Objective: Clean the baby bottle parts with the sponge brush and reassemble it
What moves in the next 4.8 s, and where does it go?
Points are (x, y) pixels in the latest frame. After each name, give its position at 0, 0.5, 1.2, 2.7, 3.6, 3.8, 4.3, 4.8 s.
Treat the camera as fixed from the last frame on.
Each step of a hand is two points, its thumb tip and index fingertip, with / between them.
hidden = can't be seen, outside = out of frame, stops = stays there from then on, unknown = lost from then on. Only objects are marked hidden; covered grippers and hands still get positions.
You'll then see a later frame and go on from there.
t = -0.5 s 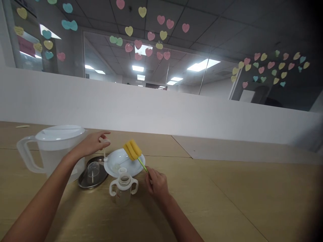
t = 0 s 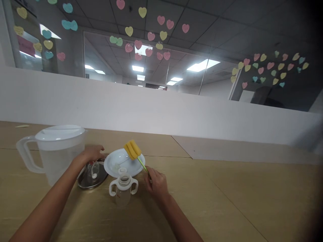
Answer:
yellow sponge brush with green handle: (138, 159) (139, 159) (138, 159) (140, 159) (139, 159) (139, 159) (141, 157) (144, 154)
clear dome bottle cap: (93, 170) (93, 170) hidden (101, 152) hidden hidden (100, 165) (100, 165)
clear silicone nipple: (117, 167) (117, 167) (117, 167) (117, 167) (117, 167) (116, 163) (127, 149) (129, 146)

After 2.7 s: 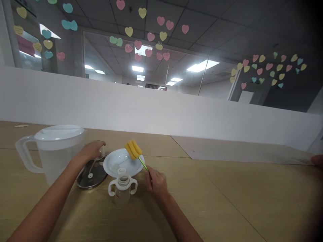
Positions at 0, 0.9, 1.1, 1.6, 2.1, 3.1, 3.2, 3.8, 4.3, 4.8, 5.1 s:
clear dome bottle cap: (100, 152) hidden hidden (100, 166) stops
clear silicone nipple: (116, 167) (116, 167) (116, 163) (126, 149) (129, 146) (133, 146) (131, 146) (125, 146) (122, 147) (99, 175) (99, 176)
left hand: (98, 153)/(105, 145) (115, 161)/(119, 158) (114, 161)/(118, 162) (125, 145)/(127, 146) (125, 143)/(127, 143) (128, 144)/(128, 144) (128, 143)/(126, 144) (124, 140)/(122, 144) (121, 143)/(120, 146) (98, 174)/(99, 172) (111, 162)/(113, 160)

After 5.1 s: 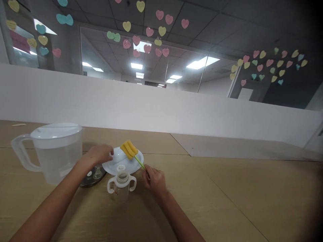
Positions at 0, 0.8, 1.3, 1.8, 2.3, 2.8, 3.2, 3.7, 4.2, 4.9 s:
yellow sponge brush with green handle: (136, 158) (139, 156) (140, 157) (139, 161) (145, 168) (142, 167) (141, 168) (139, 164) (138, 162) (142, 155)
white screw collar ring: (121, 168) (122, 152) (128, 140) (132, 147) (135, 154) (131, 156) (130, 157) (128, 152) (127, 149) (124, 145)
left hand: (110, 160)/(112, 158) (125, 155)/(123, 153) (127, 141)/(132, 136) (131, 151)/(134, 142) (134, 161)/(139, 148) (129, 164)/(136, 150) (128, 165)/(134, 151) (126, 158)/(132, 147) (125, 155)/(130, 142) (123, 151)/(128, 138)
right hand: (146, 171)/(143, 170) (148, 169)/(145, 169) (148, 171)/(145, 168) (148, 174)/(144, 168) (150, 176)/(145, 170) (148, 176)/(143, 169) (147, 177)/(143, 169) (147, 174)/(143, 169) (147, 173)/(143, 169) (150, 168)/(147, 164)

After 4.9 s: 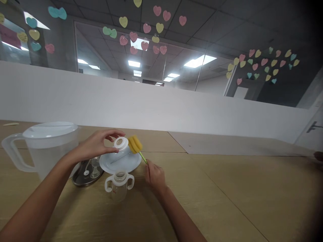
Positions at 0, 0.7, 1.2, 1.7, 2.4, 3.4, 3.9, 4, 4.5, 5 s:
yellow sponge brush with green handle: (140, 153) (142, 155) (142, 153) (141, 151) (140, 151) (140, 151) (141, 151) (141, 151) (134, 155) (132, 159)
baby bottle with white handles: (119, 185) (119, 185) (119, 185) (119, 185) (119, 185) (119, 185) (120, 185) (119, 186) (113, 143) (117, 139)
white screw collar ring: (121, 143) (121, 143) (120, 144) (99, 156) (92, 171) (95, 172) stops
left hand: (120, 149)/(125, 136) (122, 150)/(126, 134) (120, 150)/(125, 133) (97, 160)/(100, 152) (95, 170)/(91, 166) (113, 157)/(113, 156) (116, 193)/(126, 175) (117, 193)/(126, 176) (115, 151)/(121, 139) (120, 143)/(127, 142)
right hand: (148, 166)/(145, 162) (147, 168)/(144, 162) (148, 166)/(145, 159) (148, 165)/(145, 159) (148, 165)/(145, 160) (148, 165)/(145, 160) (148, 165)/(145, 160) (148, 164)/(145, 160) (144, 169)/(141, 160) (142, 171)/(137, 164)

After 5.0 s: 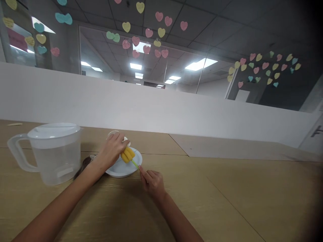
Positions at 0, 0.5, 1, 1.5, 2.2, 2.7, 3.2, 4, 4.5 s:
yellow sponge brush with green handle: (133, 161) (136, 164) (132, 160) (131, 157) (144, 149) (150, 159) (146, 162) (144, 165) (145, 165)
baby bottle with white handles: (119, 141) (127, 152) (123, 153) (118, 146) (101, 135) (120, 144) (140, 176) (132, 184) (132, 184)
left hand: (121, 145)/(128, 144) (129, 159)/(138, 157) (123, 158)/(136, 153) (118, 150)/(130, 144) (105, 140)/(116, 136) (125, 151)/(132, 149) (141, 178)/(144, 156) (128, 157)/(125, 152) (126, 157)/(125, 159)
right hand: (143, 173)/(138, 166) (142, 171)/(139, 166) (141, 168)/(142, 171) (142, 168)/(142, 169) (154, 161)/(152, 162) (157, 164)/(155, 166) (150, 172)/(149, 174) stops

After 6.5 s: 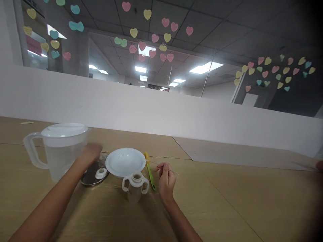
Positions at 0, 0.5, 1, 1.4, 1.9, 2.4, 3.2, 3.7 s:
weighted straw with round top disc: hidden (116, 162) (115, 172) (116, 174) (116, 175) (117, 176) (122, 182) (123, 185)
thin wire straw brush: (163, 169) (157, 177) (126, 200) (125, 203) (127, 204) (128, 204) (128, 211) (126, 200)
right hand: (166, 164)/(157, 168) (160, 179)/(151, 176) (130, 227)/(126, 216) (124, 222)/(126, 217) (123, 217)/(126, 216) (123, 215)/(127, 215) (121, 210)/(126, 216) (121, 199)/(124, 205)

